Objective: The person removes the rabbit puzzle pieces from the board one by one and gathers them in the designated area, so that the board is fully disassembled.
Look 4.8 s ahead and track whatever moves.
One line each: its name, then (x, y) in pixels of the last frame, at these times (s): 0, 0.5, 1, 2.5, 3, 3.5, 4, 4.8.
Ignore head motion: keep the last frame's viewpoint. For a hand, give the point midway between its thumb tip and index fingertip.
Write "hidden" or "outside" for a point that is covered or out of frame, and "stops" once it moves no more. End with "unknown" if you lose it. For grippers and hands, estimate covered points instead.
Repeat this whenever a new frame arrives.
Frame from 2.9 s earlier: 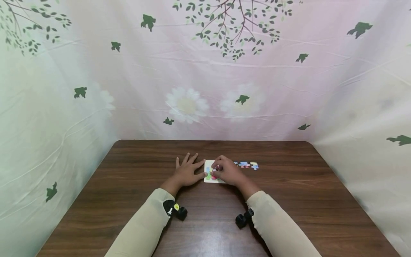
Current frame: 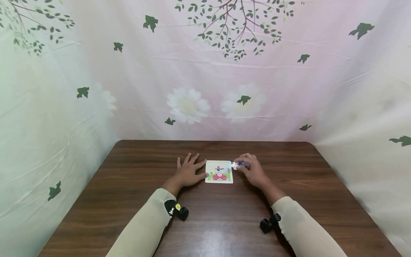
right hand: (238, 166) (245, 166) (245, 170) (242, 175) (242, 174) (241, 172) (231, 170) (222, 173)

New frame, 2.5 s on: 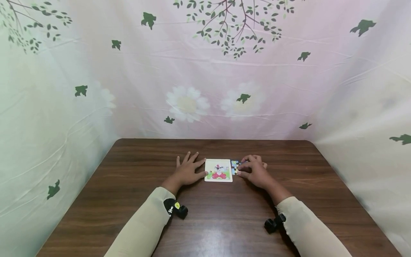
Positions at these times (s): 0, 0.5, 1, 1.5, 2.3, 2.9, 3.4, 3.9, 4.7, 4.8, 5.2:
right hand: (241, 173) (242, 173) (241, 171) (230, 169) (222, 172) stops

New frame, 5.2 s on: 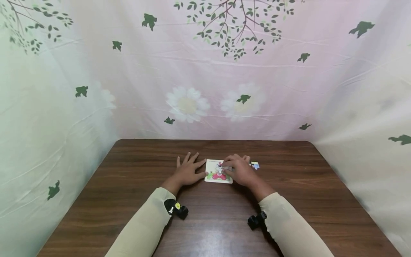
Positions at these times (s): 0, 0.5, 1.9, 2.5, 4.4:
pink and white rabbit face puzzle piece: (220, 167) (228, 167) (246, 169) stops
right hand: (224, 170) (233, 169) (253, 173) stops

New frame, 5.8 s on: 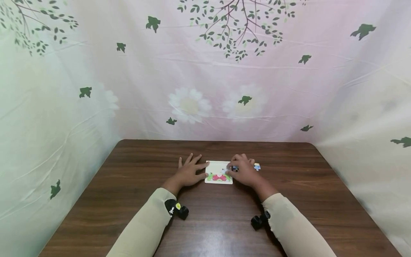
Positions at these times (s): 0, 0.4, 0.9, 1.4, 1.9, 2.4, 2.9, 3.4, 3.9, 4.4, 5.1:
pale blue and white puzzle piece: (225, 171) (225, 171) (226, 171) (225, 170) (225, 170) (230, 169) (243, 167) (255, 169) (257, 171) stops
right hand: (229, 172) (228, 174) (229, 173) (230, 173) (230, 172) (235, 169) (245, 169) (259, 170) (264, 173) stops

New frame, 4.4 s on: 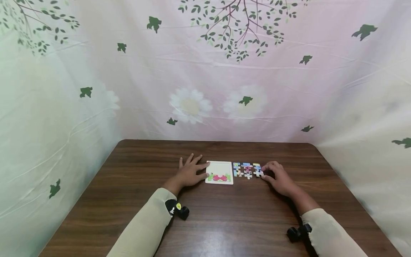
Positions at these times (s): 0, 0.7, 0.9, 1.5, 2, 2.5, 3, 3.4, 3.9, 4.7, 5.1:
right hand: (266, 175) (265, 176) (265, 176) (258, 171) (242, 170) (225, 171) (216, 177) (214, 181) stops

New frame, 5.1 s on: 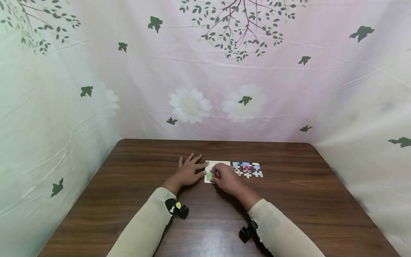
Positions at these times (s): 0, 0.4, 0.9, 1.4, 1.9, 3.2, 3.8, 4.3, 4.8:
green corner puzzle piece: (209, 176) (209, 176) (211, 174) (221, 173) (231, 173) (237, 180) stops
right hand: (214, 179) (213, 179) (216, 176) (226, 176) (237, 177) (243, 182) stops

